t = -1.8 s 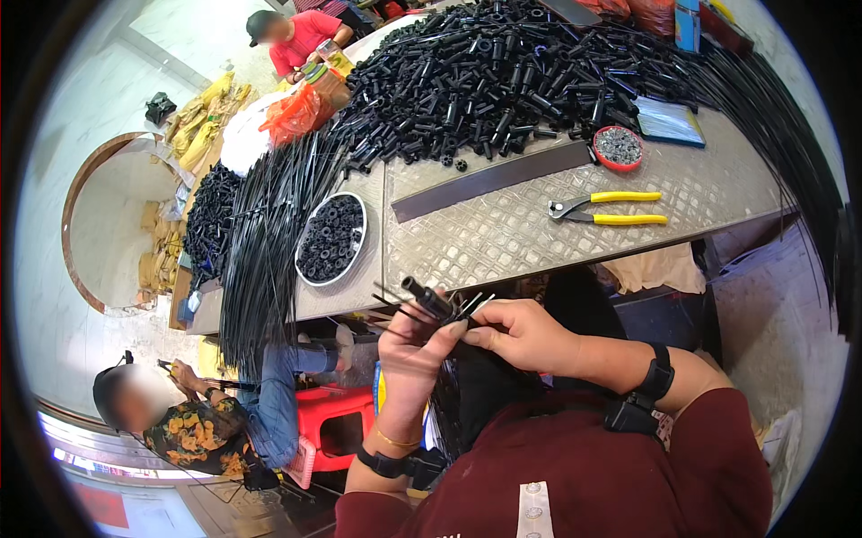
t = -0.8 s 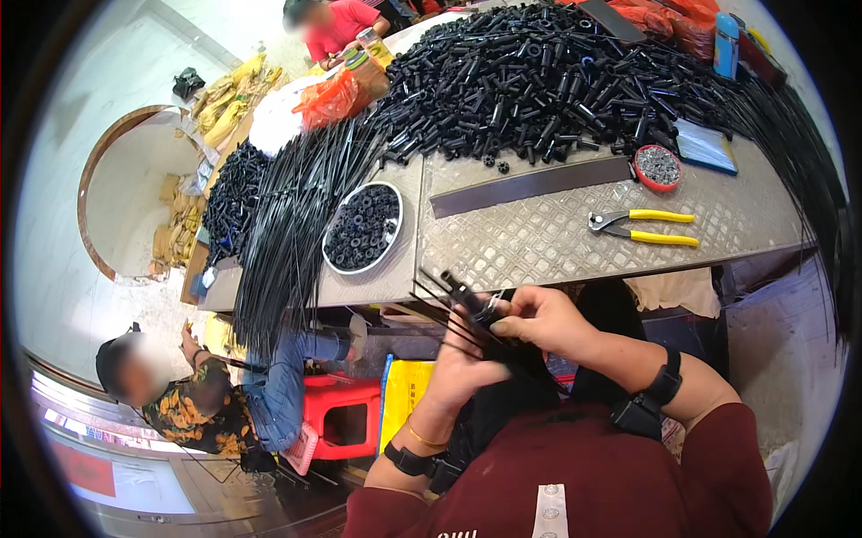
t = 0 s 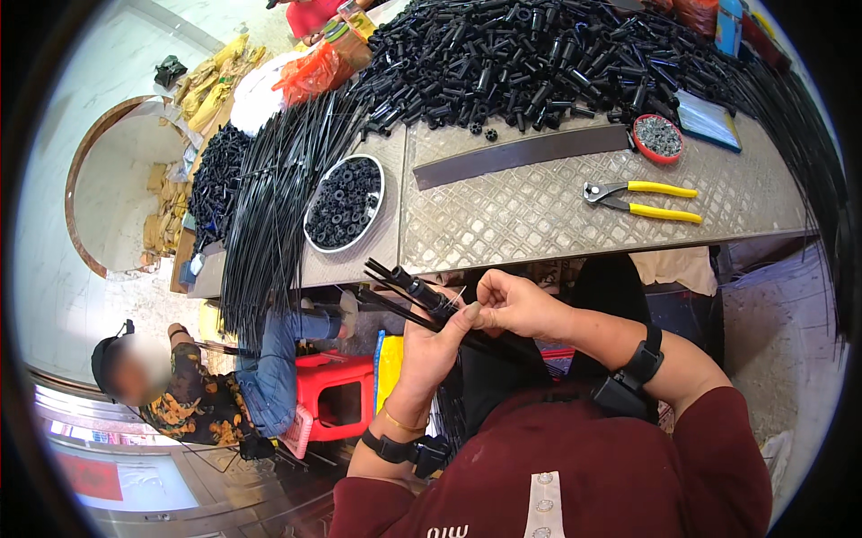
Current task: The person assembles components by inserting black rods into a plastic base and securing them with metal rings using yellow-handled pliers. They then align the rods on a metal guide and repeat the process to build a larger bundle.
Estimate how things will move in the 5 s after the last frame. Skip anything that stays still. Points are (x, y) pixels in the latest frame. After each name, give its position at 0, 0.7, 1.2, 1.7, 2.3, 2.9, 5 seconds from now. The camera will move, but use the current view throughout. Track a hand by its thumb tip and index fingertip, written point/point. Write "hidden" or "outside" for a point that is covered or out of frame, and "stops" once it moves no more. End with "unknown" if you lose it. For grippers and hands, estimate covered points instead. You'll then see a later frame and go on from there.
bundle of black rods with plastic base: (434, 305) (424, 300) (443, 297) (448, 287) (480, 270) (484, 279) (510, 317)
yellow-handled pliers: (636, 199) (636, 199) (636, 199) (636, 199) (636, 199) (577, 262) (586, 350)
left hand: (473, 309)/(454, 300) (466, 300)/(451, 293) (485, 307)/(463, 294) (496, 291)/(476, 284) (525, 281)/(503, 272) (538, 313)/(500, 282) (548, 365)/(547, 308)
right hand: (469, 316)/(483, 303) (481, 311)/(486, 304) (484, 306)/(476, 283) (491, 297)/(487, 279) (588, 248)/(584, 220) (617, 274)/(609, 252) (618, 356)/(600, 386)

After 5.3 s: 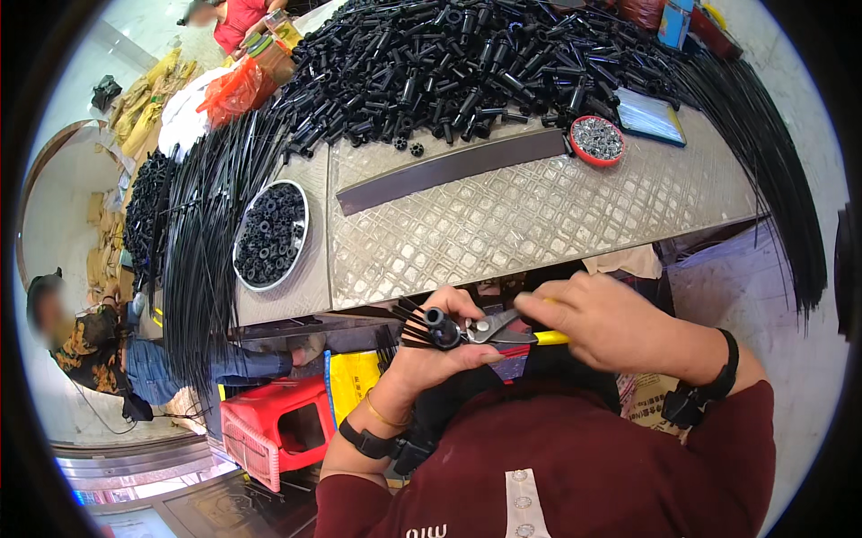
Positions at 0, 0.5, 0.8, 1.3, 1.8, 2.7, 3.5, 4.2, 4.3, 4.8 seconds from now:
bundle of black rods with plastic base: (442, 330) (454, 330) (454, 333) (451, 332) (434, 323) (388, 298) (443, 334) (455, 328) (428, 327) (419, 333)
yellow-handled pliers: (524, 325) (540, 344) (539, 344) (537, 343) (525, 341) (489, 285) (532, 364) (547, 350) (528, 345) (516, 367)
left hand: (496, 362)/(476, 324) (504, 370)/(497, 333) (504, 369)/(497, 338) (502, 366)/(492, 340) (489, 359)/(487, 331) (374, 315)/(435, 282) (495, 361)/(488, 322) (503, 363)/(494, 328) (489, 361)/(473, 327) (452, 375)/(475, 314)
right hand: (559, 348)/(530, 303) (568, 355)/(573, 366) (567, 355)/(561, 368) (563, 354)/(559, 364) (537, 353)/(514, 347) (532, 289)/(516, 257) (561, 354)/(551, 364) (585, 377)/(545, 353) (581, 367)/(534, 330) (550, 369)/(534, 401)

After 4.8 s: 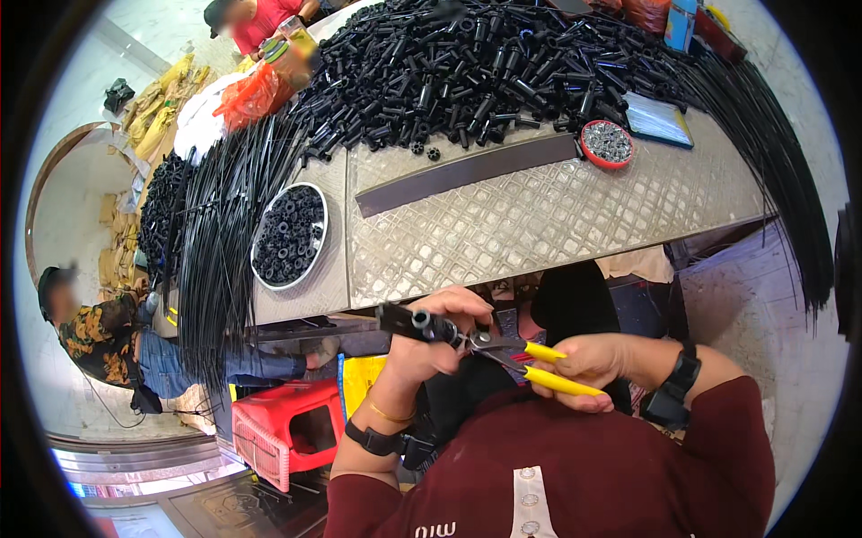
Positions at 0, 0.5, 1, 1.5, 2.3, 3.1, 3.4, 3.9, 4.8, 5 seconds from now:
bundle of black rods with plastic base: (434, 327) (418, 324) (432, 326) (422, 322) (429, 303) (371, 274) (379, 270) (429, 279) (436, 286) (461, 282)
yellow-handled pliers: (527, 360) (514, 333) (521, 346) (515, 347) (512, 299) (587, 129) (592, 125) (592, 109) (476, 239) (499, 274)
left hand: (465, 365)/(487, 309) (402, 349)/(457, 303) (411, 353)/(487, 317) (396, 347)/(479, 318) (406, 313)/(471, 298) (330, 290)/(418, 250) (347, 282)/(429, 251) (407, 288)/(466, 248) (440, 307)/(447, 244) (473, 301)/(479, 273)
right hand: (559, 363)/(544, 395) (551, 359)/(527, 345) (551, 345)/(553, 365) (539, 353)/(538, 369) (555, 307)/(553, 294) (613, 148)/(613, 138) (620, 147)/(616, 134) (588, 138)/(589, 142) (466, 286)/(467, 300) (483, 295)/(476, 288)

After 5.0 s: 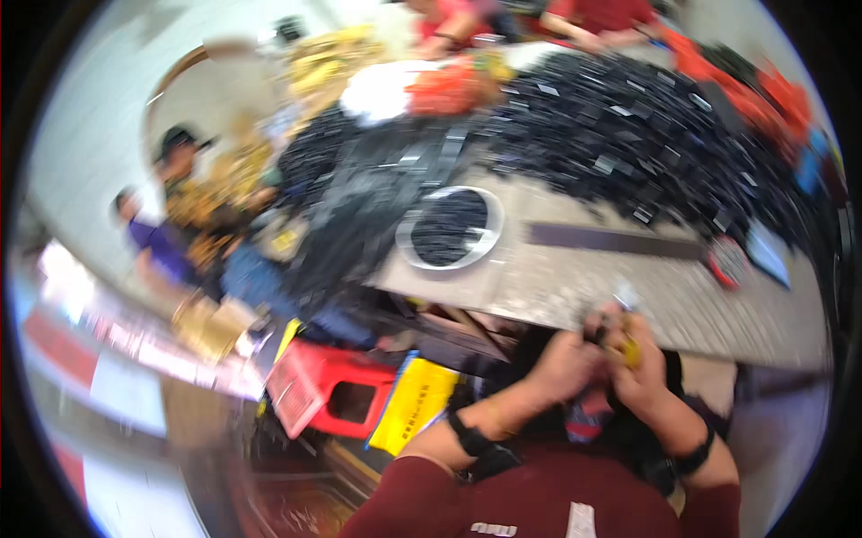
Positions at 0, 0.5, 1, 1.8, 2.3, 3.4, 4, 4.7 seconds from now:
bundle of black rods with plastic base: (594, 331) (574, 344) (552, 354) (550, 350) (552, 350) (538, 351) (544, 348) (533, 335)
yellow-handled pliers: (629, 336) (629, 333) (620, 375) (615, 363) (614, 371) (614, 372) (614, 376) (603, 365)
left hand: (593, 351)/(605, 331) (603, 383)/(594, 311) (592, 393)/(581, 357) (590, 388)/(578, 349) (595, 380)/(579, 354) (566, 359)/(568, 354) (532, 360)/(573, 359) (509, 329)/(570, 343)
right hand: (610, 347)/(607, 340) (614, 361)/(615, 345) (640, 399)/(648, 383) (640, 388)/(639, 355) (628, 401)/(637, 376) (640, 394)/(646, 384) (636, 402)/(643, 390) (628, 384)/(632, 375)

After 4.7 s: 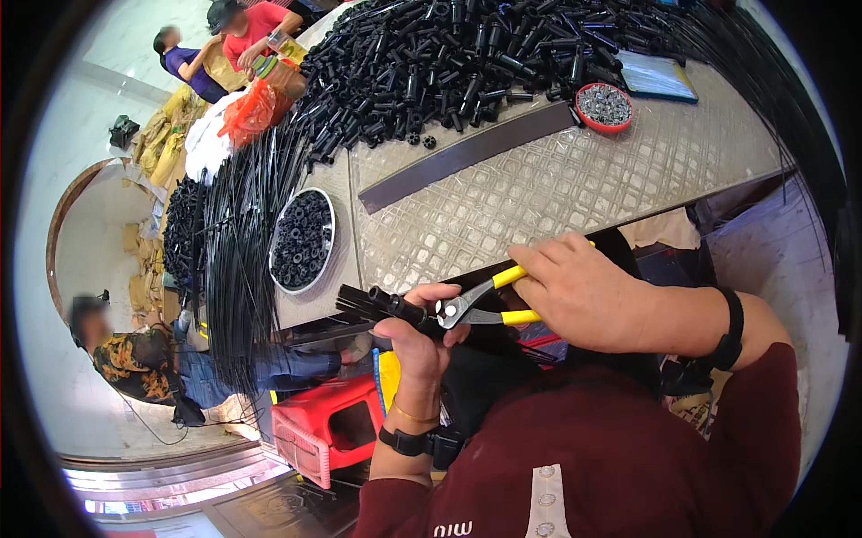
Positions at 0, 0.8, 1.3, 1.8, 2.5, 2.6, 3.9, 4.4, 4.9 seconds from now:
bundle of black rods with plastic base: (401, 312) (389, 329) (396, 334) (384, 329) (389, 325) (390, 326) (393, 322) (394, 315) (400, 312)
yellow-handled pliers: (498, 299) (476, 316) (485, 317) (478, 326) (484, 318) (485, 317) (485, 334) (484, 328) (488, 324)
left hand: (367, 325)/(453, 293) (368, 345)/(424, 309) (455, 343)/(436, 311) (409, 342)/(429, 312) (368, 351)/(443, 306) (371, 352)/(447, 307) (379, 338)/(430, 308) (380, 325)/(427, 309) (388, 316)/(431, 304)
right hand: (539, 305)/(541, 291) (523, 325)/(522, 307) (535, 325)/(536, 311) (525, 337)/(526, 321) (535, 325)/(534, 314) (537, 327)/(535, 315) (493, 362)/(510, 353) (493, 354)/(513, 357) (493, 353)/(508, 348)

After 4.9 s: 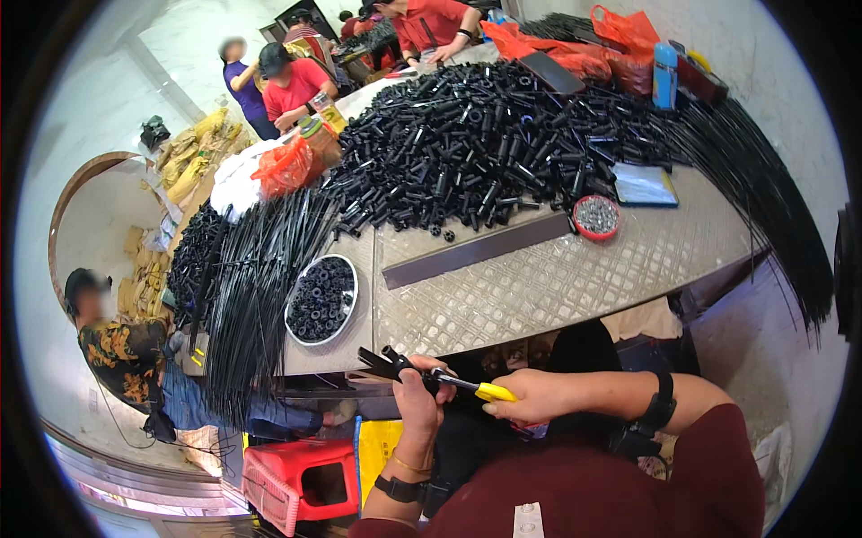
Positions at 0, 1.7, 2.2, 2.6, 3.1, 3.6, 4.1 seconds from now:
bundle of black rods with plastic base: (411, 371) (555, 396) (491, 397) (492, 406) (491, 393) (485, 386) (499, 374)
yellow-handled pliers: (483, 390) (536, 279) stops
left hand: (401, 372)/(436, 369) (406, 375)/(437, 380) (476, 393)/(469, 373) (478, 402)/(470, 391) (481, 384)/(468, 378) (475, 376)/(451, 359) (350, 294)/(345, 292)
right hand: (486, 413)/(498, 412) (573, 432)/(553, 402) (489, 418)/(502, 406) (500, 422)/(501, 406) (504, 417)/(500, 406) (489, 392)/(484, 393) (498, 373)/(488, 379)

